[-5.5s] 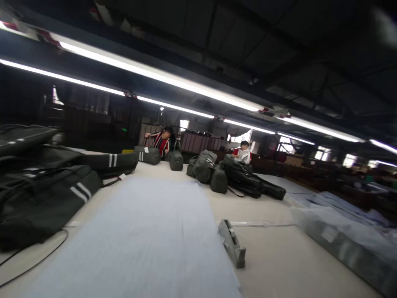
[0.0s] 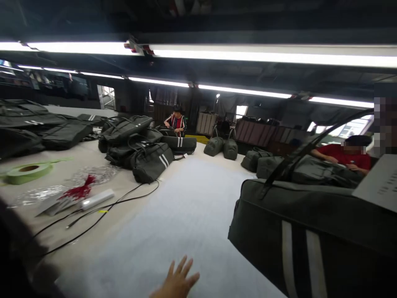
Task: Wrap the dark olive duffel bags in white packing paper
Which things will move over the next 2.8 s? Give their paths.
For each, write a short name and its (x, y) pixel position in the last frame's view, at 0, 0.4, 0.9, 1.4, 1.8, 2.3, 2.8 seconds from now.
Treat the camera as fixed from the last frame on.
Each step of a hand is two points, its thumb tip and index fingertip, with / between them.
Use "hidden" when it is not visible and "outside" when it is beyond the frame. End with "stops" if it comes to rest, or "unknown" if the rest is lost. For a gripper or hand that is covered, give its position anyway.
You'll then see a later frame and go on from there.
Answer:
dark olive duffel bag with white stripes and tag: hidden (258, 199) (209, 176) (199, 185) (206, 194) (204, 188) (198, 189)

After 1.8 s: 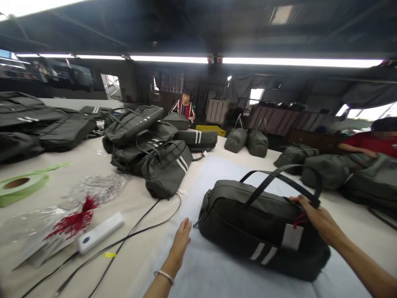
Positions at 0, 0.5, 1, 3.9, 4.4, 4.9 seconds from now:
dark olive duffel bag with white stripes and tag: (261, 229) (265, 229) (249, 225) (240, 207) (236, 213) (235, 219)
left hand: (190, 220)/(189, 218) (199, 211)/(199, 210) (199, 211)/(193, 207) (280, 209)/(283, 206) unknown
right hand: (297, 196)/(292, 201) (298, 188)/(302, 201) (289, 193)/(282, 204) (294, 199)/(283, 194) (264, 177)/(264, 180) (285, 177)/(283, 177)

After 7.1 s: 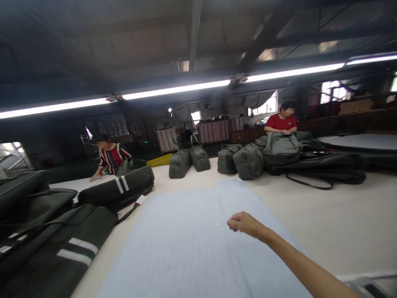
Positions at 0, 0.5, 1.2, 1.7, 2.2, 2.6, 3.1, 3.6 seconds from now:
white packing paper sheet: (198, 252) (200, 257) (179, 269) outside outside outside outside outside
right hand: (230, 225)/(229, 231) (219, 228)/(217, 219) (211, 255)/(214, 253) outside unknown

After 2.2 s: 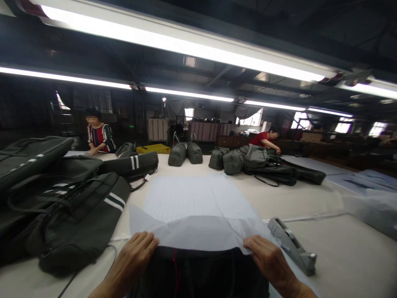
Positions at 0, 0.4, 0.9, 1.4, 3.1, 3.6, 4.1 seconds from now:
white packing paper sheet: (198, 234) (192, 237) (190, 241) (200, 241) outside outside outside
left hand: (151, 244)/(159, 244) (146, 257)/(155, 256) (219, 241)/(224, 219) (229, 266)/(231, 235) unknown
right hand: (255, 249)/(244, 249) (255, 246)/(243, 242) (260, 267)/(239, 246) (292, 262)/(297, 247) (238, 267)/(237, 238) (238, 273)/(234, 237) (248, 275)/(232, 250)

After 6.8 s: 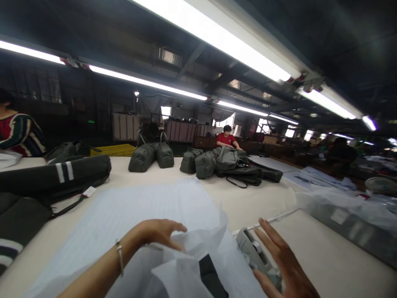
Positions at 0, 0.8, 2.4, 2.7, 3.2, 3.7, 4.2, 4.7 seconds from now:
white packing paper sheet: (174, 269) (165, 289) outside outside outside (176, 274) (171, 277) (176, 248)
left hand: (185, 252)/(189, 231) outside/(193, 279) outside outside (194, 282)/outside outside (184, 254)/(169, 276) (179, 235)/(166, 249)

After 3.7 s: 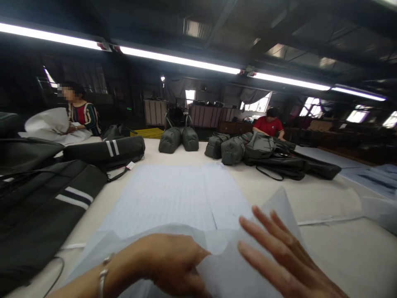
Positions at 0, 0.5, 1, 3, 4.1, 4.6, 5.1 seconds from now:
white packing paper sheet: (208, 265) (201, 263) (204, 233) (142, 282) (207, 281) (193, 284) outside
left hand: outside/(210, 289) (215, 244)/(198, 260) (207, 219)/(194, 230) (46, 226)/(50, 217) (217, 255)/(213, 229) (218, 222)/(211, 220) (224, 251)/(228, 247)
right hand: (266, 271)/(243, 247) (232, 254)/(231, 244) (223, 215)/(220, 210) (220, 230)/(222, 232) outside unknown

